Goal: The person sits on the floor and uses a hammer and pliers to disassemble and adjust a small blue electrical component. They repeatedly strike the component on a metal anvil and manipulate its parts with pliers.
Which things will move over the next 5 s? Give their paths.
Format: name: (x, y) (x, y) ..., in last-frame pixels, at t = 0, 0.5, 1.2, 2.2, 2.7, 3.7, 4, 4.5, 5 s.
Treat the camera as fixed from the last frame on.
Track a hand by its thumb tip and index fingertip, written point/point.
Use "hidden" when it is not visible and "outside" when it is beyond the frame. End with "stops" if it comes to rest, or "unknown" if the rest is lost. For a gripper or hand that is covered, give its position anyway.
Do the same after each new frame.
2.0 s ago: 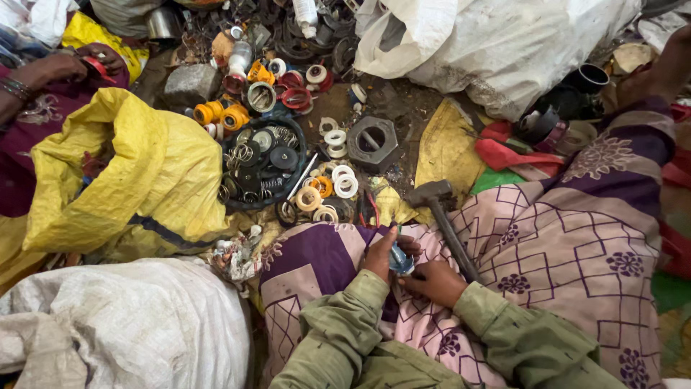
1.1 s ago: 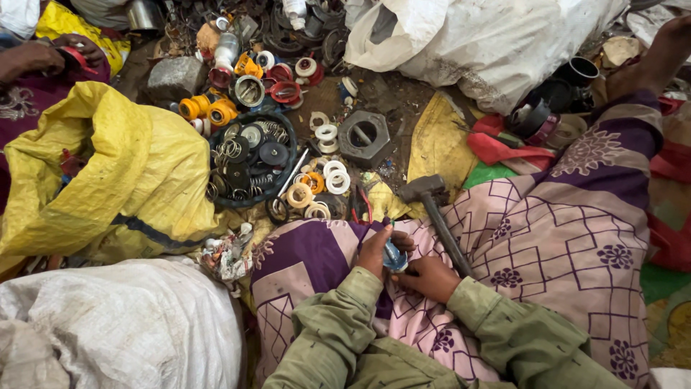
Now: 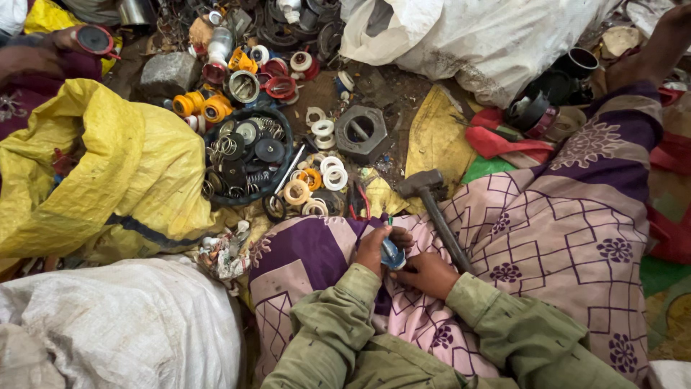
small blue and white plastic component: (392, 254) (386, 247) (392, 241) (393, 243) (397, 242) (400, 254) (403, 254) (400, 246) (396, 238)
left hand: (385, 229)/(401, 232) (371, 223)/(397, 228) (376, 225)/(394, 230) (376, 223)/(394, 233) (384, 225)/(397, 234) (394, 233)/(411, 240) (395, 234)/(410, 241) (392, 229)/(409, 225) (381, 223)/(401, 217)
right hand: (395, 277)/(405, 280) (397, 268)/(412, 269) (405, 246)/(401, 261) (396, 263)/(415, 260) (399, 259)/(421, 257) (398, 276)/(406, 294) (400, 276)/(413, 290) (409, 264)/(419, 264) (414, 249)/(412, 250)

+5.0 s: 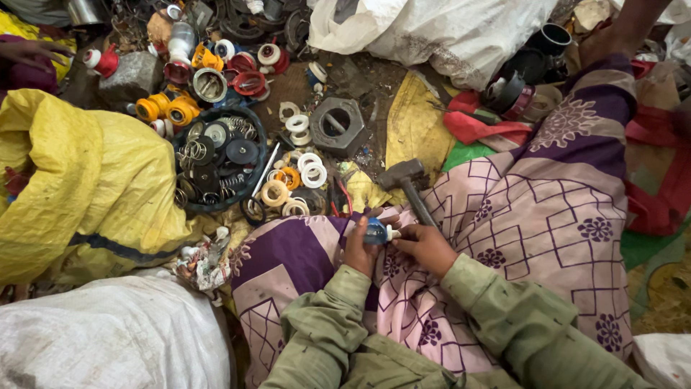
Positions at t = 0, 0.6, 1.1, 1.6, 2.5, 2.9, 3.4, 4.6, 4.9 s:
small blue and white plastic component: (377, 232) (377, 233) (373, 232) (377, 232) (377, 231) (365, 228) (360, 232) stops
left hand: (360, 218)/(381, 210) (360, 220)/(379, 211) (355, 218)/(378, 210) (368, 231)/(382, 211) (370, 230)/(377, 210) (334, 214)/(368, 210) (323, 220)/(370, 210) (328, 220)/(369, 212) (329, 219)/(371, 212)
right hand: (395, 242)/(394, 242) (395, 239)/(392, 236) (393, 233)/(394, 233) (394, 228)/(397, 241) (399, 223)/(395, 250) (414, 212)/(412, 220) (383, 250)/(392, 246) (387, 246)/(391, 241) (388, 245)/(391, 240)

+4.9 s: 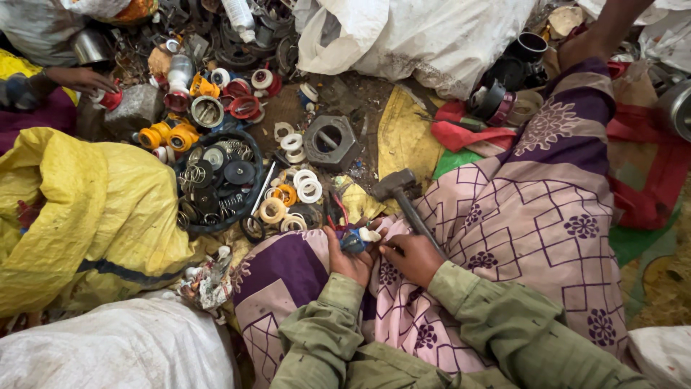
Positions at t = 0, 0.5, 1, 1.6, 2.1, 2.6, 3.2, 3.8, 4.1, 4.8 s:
small blue and white plastic component: (356, 241) (357, 241) (356, 241) (358, 239) (357, 240) (326, 236) (379, 232) (443, 205) (439, 197) (428, 203)
left hand: (324, 229)/(365, 219) (322, 229)/(365, 219) (323, 229)/(364, 220) (324, 229)/(365, 219) (322, 231)/(365, 220) (292, 236)/(327, 211) (356, 217)/(376, 210) (364, 186)/(356, 180) (358, 157)/(359, 155) (355, 164)/(356, 162)
right hand: (383, 250)/(386, 245) (489, 195)/(438, 195) (490, 177)/(441, 185) (486, 177)/(441, 186) (482, 176)/(441, 185) (516, 174)/(462, 177) (412, 210)/(389, 224) (451, 178)/(439, 184) (447, 170)/(436, 177) (434, 179)/(426, 187)

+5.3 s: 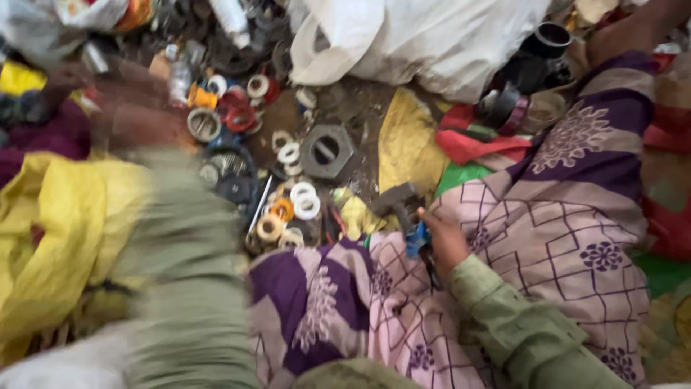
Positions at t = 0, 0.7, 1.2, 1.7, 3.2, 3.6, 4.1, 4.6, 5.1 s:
small blue and white plastic component: (417, 239) (423, 247) (415, 244) (405, 239) (359, 266) (365, 289) (361, 283) stops
left hand: (282, 146)/(276, 144) outside (54, 325)/(44, 307) (536, 372)/(560, 340) (334, 256)/(350, 243) (341, 261)/(361, 277) (337, 255)/(351, 276) (346, 258)/(351, 259) (340, 265)/(351, 264)
right hand: (421, 210)/(414, 218) (430, 255)/(418, 226) (431, 229)/(417, 236) (435, 220)/(409, 230) (375, 290)/(369, 299) (366, 309)/(358, 329) (359, 308)/(373, 319) (360, 308)/(376, 292) (362, 308)/(371, 309)

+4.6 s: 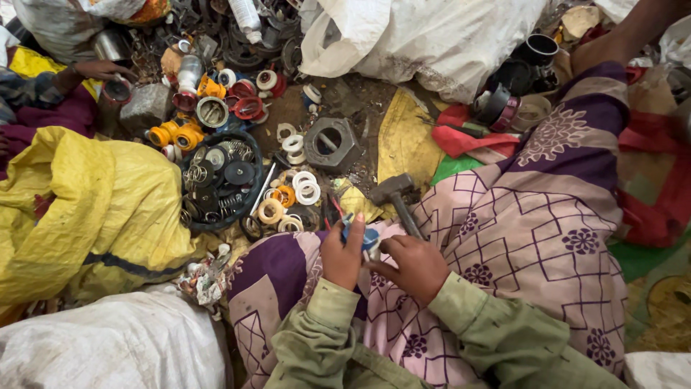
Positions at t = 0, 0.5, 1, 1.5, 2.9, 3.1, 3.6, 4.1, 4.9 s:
small blue and white plastic component: (367, 241) (364, 244) (374, 250) (373, 247) (382, 259) (384, 258) (385, 239) (388, 220) (319, 132)
left hand: (357, 219)/(360, 225) (350, 226)/(360, 229) (365, 227)/(366, 238) (362, 223)/(363, 227) (410, 267)/(381, 247) (410, 267)/(382, 248) (389, 250)/(365, 216) (141, 176)/(173, 137) (318, 151)/(320, 145)
right hand: (368, 267)/(384, 254) (370, 267)/(377, 271) (369, 272)/(371, 294) (369, 268)/(369, 284) (398, 232)/(386, 246) (400, 230)/(386, 240) (412, 218)/(409, 241) (410, 206)/(408, 229) (405, 191)/(393, 201)

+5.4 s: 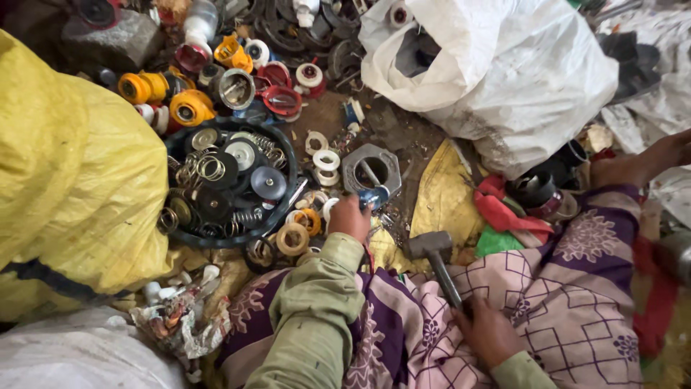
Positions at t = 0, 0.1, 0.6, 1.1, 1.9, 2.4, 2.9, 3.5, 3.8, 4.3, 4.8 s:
small blue and white plastic component: (374, 198) (373, 201) (398, 236) (398, 236) hidden hidden (390, 233) (393, 218) (367, 197) (377, 205) (382, 207)
dark metal hammer: (441, 271) (441, 271) (440, 269) (455, 270) (428, 263) (432, 263) (441, 269) (437, 282) (434, 283) (440, 282) (433, 283)
left hand: (371, 208)/(359, 203) (371, 211)/(359, 208) (377, 223)/(368, 209) (393, 225)/(378, 220) (381, 232)/(373, 228) (386, 232)/(378, 227) (377, 221)/(379, 224) (374, 228)/(379, 220) (372, 214)/(366, 200) (367, 214)/(372, 201) (377, 207)/(374, 188)
right hand: (457, 310)/(471, 305) (454, 313)/(470, 306) (445, 302)/(463, 297) (434, 308)/(450, 303) (428, 301)/(449, 301) (430, 299)/(450, 298) (439, 301)/(457, 297) (439, 308)/(458, 307) (437, 307)/(455, 302) (449, 300)/(442, 311) (432, 321)/(431, 302)

